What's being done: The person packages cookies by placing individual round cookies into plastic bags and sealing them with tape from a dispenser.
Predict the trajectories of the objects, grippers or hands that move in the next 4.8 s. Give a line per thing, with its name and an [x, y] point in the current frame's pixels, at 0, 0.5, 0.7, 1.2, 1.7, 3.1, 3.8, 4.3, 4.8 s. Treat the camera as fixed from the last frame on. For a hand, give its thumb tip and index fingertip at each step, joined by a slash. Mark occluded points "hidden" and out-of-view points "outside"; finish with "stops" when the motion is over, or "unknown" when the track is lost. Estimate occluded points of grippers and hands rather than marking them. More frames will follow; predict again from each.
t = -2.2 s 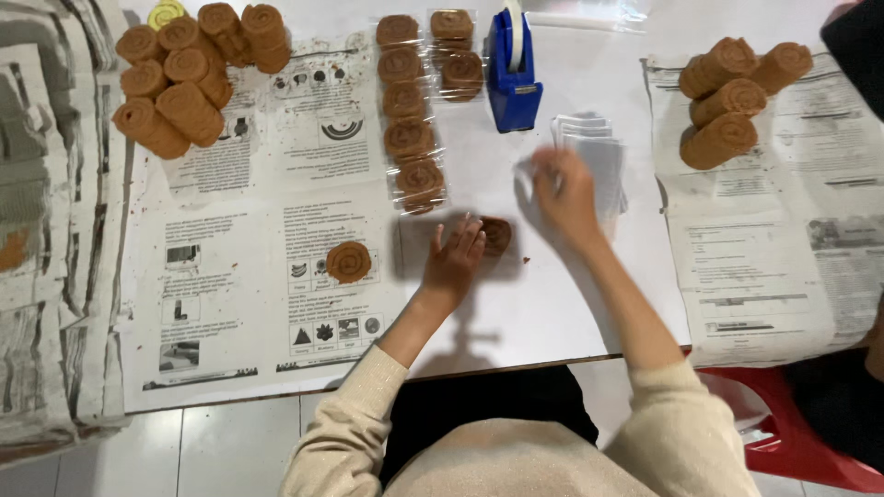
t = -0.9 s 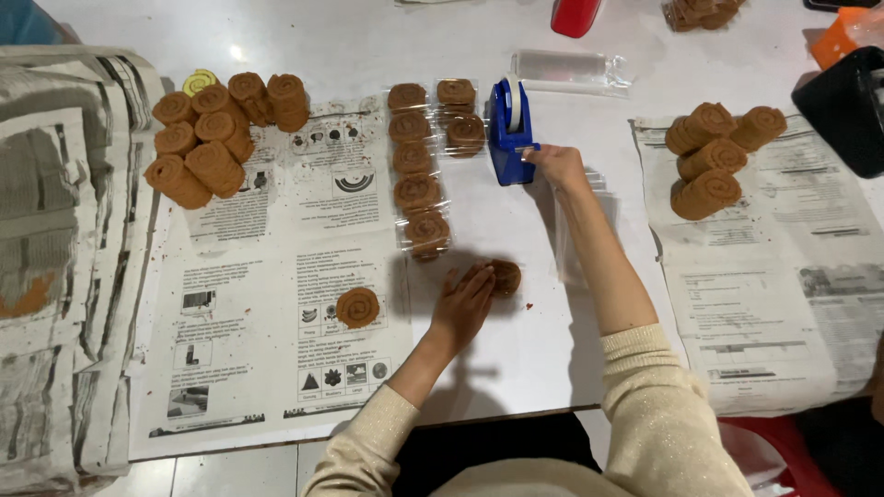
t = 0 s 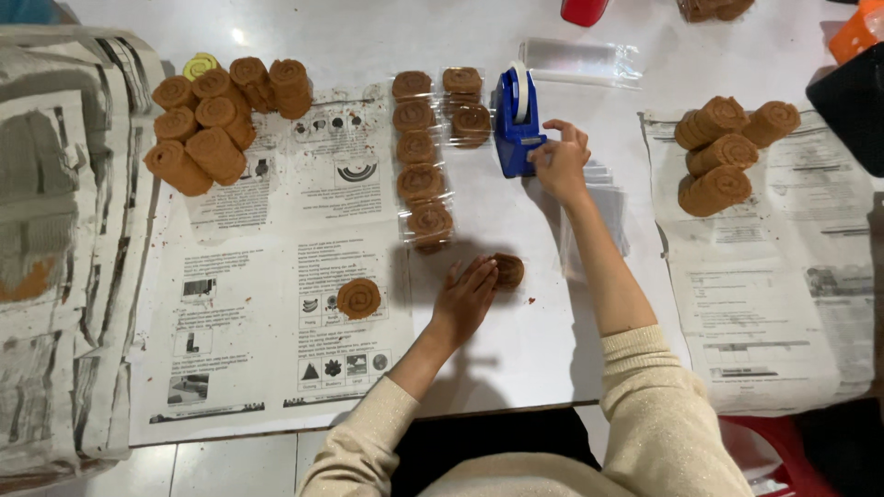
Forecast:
plastic-wrapped brown spiral cookies: [504, 271] [504, 270] [505, 270] [505, 269] [500, 271] [470, 124] stops
left hand: [495, 290]/[497, 271] [494, 291]/[497, 272] [494, 291]/[499, 270] [493, 293]/[502, 280] [490, 299]/[502, 290] [473, 287]/[475, 264] [476, 283]/[482, 268] [473, 284]/[482, 274] [475, 295]/[483, 284]
right hand: [532, 153]/[533, 160] [510, 270]/[509, 273] [508, 276]/[507, 277] [509, 280]/[511, 279] [505, 277]/[508, 270] [483, 151]/[483, 112] [597, 207]/[621, 194] [611, 242]/[629, 239] [635, 251]/[634, 237]

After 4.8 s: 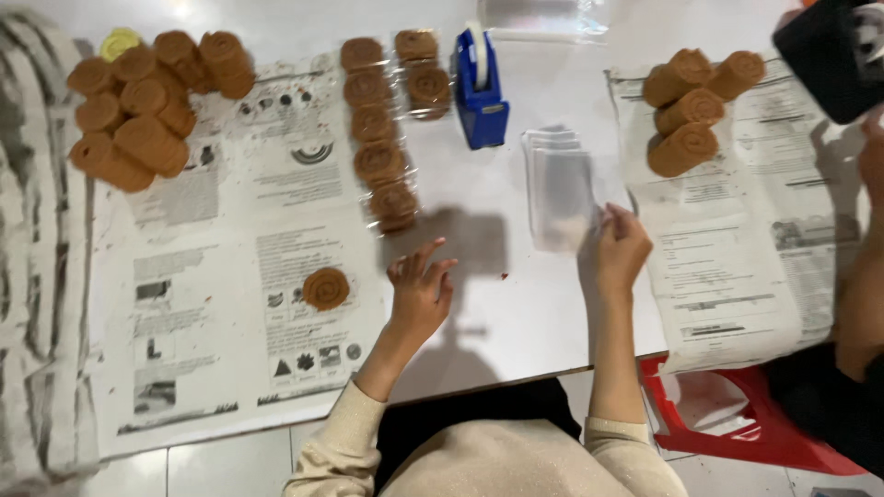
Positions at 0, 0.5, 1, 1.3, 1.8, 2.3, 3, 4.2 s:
short stack of brown spiral cookies: [326, 289] [326, 289] [326, 289] [322, 295] [443, 256] [452, 275] [461, 273] [462, 274]
clear plastic wrapper: [566, 202] [439, 284] [421, 294] [434, 271] [437, 291] [443, 295] [461, 283] [459, 268]
left hand: [446, 276]/[454, 264] [441, 358]/[440, 327] [451, 351]/[438, 329] [452, 342]/[448, 310] [453, 340]/[457, 308] [453, 336]/[460, 321] [472, 304]/[457, 286] [450, 265]/[449, 263]
right hand: [606, 218]/[605, 204] [463, 283]/[469, 274] [369, 314]/[347, 288] [339, 312]/[307, 276] [446, 282]/[439, 237] [454, 301]/[445, 254] [486, 285]/[486, 280] [469, 293]/[464, 273]

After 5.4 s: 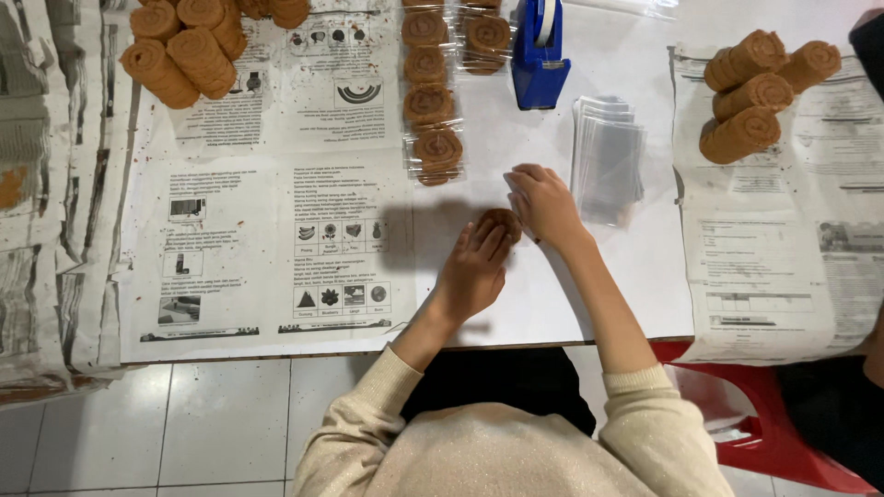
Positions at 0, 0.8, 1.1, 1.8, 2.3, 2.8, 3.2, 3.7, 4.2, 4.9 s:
clear plastic wrapper: [497, 214] [501, 220] [498, 222] [501, 223] [512, 221] [513, 220] [514, 222] [511, 220] stops
left hand: [502, 268]/[511, 237] [504, 270]/[517, 236] [496, 259]/[510, 239] [481, 252]/[496, 235] [495, 237]/[501, 229] stops
right hand: [515, 195]/[507, 178] [512, 214]/[509, 211] [517, 232]/[515, 237] [517, 246]/[517, 235] [562, 58]/[561, 51] [548, 45]/[559, 51] [550, 77]/[554, 85] [552, 92]/[554, 94] [521, 211]/[519, 210] [515, 219]/[515, 216]

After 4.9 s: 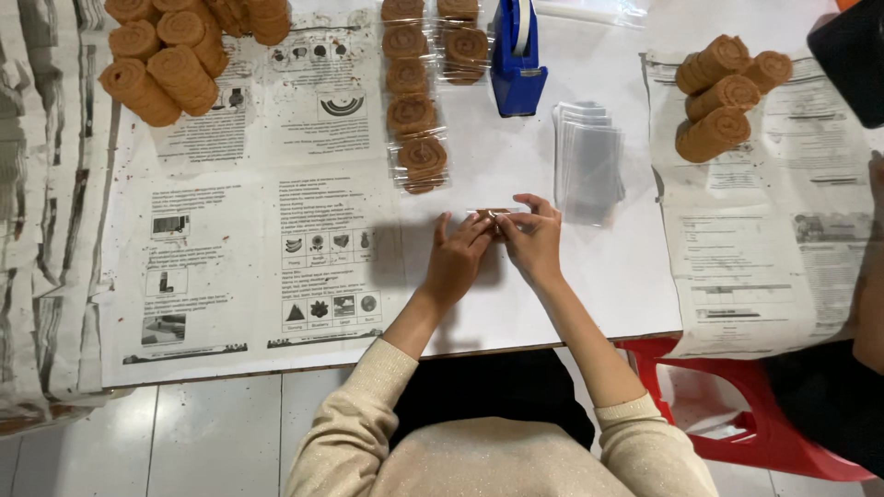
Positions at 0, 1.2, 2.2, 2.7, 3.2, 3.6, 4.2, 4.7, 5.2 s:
short stack of brown spiral cookies: [492, 224] [493, 223] [505, 156] [459, 36] [470, 39] stops
clear plastic wrapper: [492, 221] [493, 220] [502, 156] [459, 36] [470, 39] stops
clear plastic wrapper: hidden hidden hidden hidden [588, 172] [589, 174] [533, 208] [455, 248] [466, 236]
left hand: [484, 241]/[494, 235] [483, 247]/[495, 243] [477, 247]/[487, 231] [475, 242]/[485, 230] [482, 245]/[491, 239] [490, 254]/[493, 250] [497, 265]/[498, 234] [475, 300]/[470, 278] [253, 153]/[214, 133]
right hand: [499, 223]/[499, 221] [500, 227]/[503, 227] [515, 161]/[522, 142] [467, 34]/[476, 17] [621, 131]/[629, 126] [608, 172]/[628, 172] [557, 190]/[566, 174] [459, 249]/[465, 228] [475, 229]/[476, 207]

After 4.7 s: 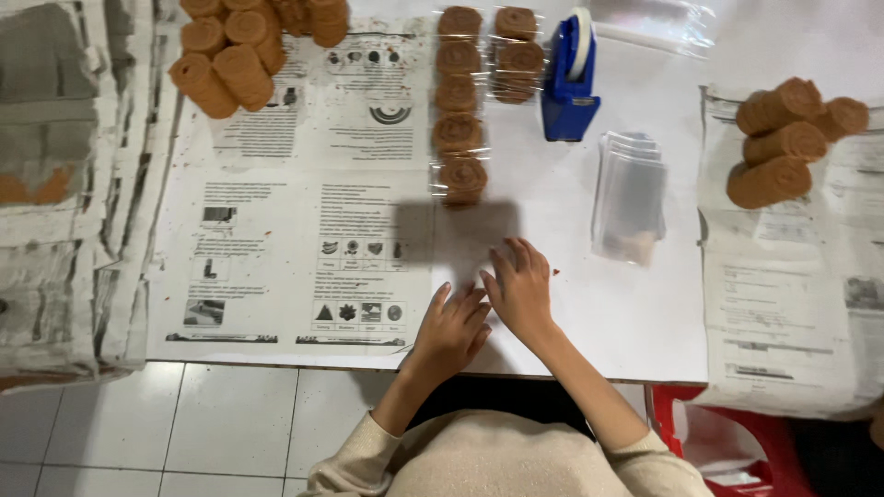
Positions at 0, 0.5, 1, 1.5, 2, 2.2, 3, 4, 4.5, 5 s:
stack of brown spiral cookies: [245, 76] [245, 76] [245, 76] [247, 78] [250, 78] [250, 80] [295, 166] [376, 286] [381, 278] [381, 278]
short stack of brown spiral cookies: hidden hidden hidden hidden hidden hidden hidden [372, 281] [452, 240] [515, 259]
left hand: [493, 327]/[490, 305] [297, 160]/[263, 137] [280, 93]/[230, 98] [281, 97]/[234, 102] [282, 89]/[225, 96] [277, 91]/[229, 89] [321, 175]/[282, 161] [383, 301]/[358, 277] [427, 315]/[360, 297] [495, 325]/[490, 305]
right hand: [483, 273]/[492, 253] [502, 258]/[505, 237] [506, 251]/[500, 235] [497, 252]/[492, 239] [498, 255]/[497, 240] [500, 255]/[498, 241] [488, 259]/[485, 245] [380, 305]/[355, 264] [454, 263]/[437, 218] [509, 286]/[507, 239]

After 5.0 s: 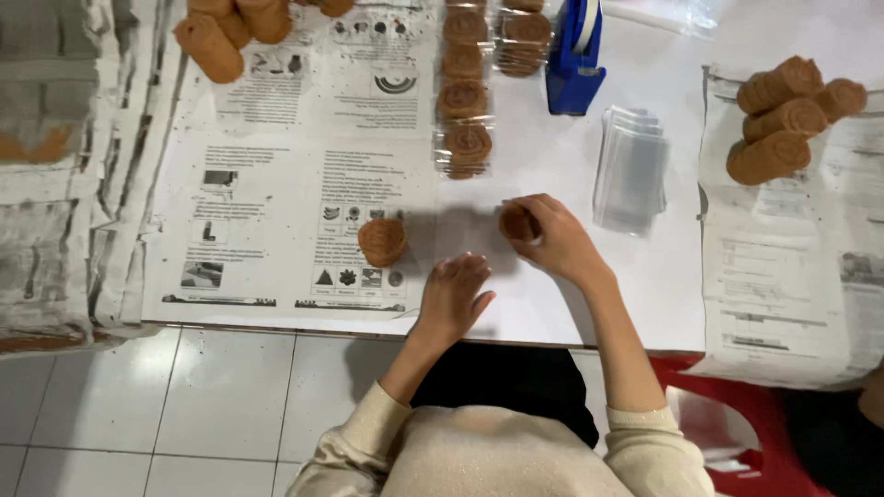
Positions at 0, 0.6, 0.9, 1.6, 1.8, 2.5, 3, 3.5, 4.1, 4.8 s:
clear plastic wrapper: [483, 248] [493, 248] [491, 248] [508, 244] [505, 238] [500, 230] [503, 226] [496, 221] [508, 229] [508, 229]
short stack of brown spiral cookies: [518, 222] [496, 238] stops
left hand: [495, 293]/[491, 272] [495, 300]/[489, 273] [491, 296]/[488, 280] [504, 266]/[492, 257] [487, 244]/[484, 242] [482, 236]/[477, 214] [493, 254]/[499, 234] [490, 253]/[495, 227] [497, 256]/[494, 231] [485, 254]/[486, 233]
right hand: [511, 249]/[510, 202] [498, 264]/[492, 221] [497, 260]/[489, 222] [516, 257]/[516, 254] [517, 235]/[514, 230] [501, 253]/[498, 238] [508, 249]/[497, 234] [503, 206]/[502, 189] [512, 226]/[509, 223] [503, 253]/[506, 249]

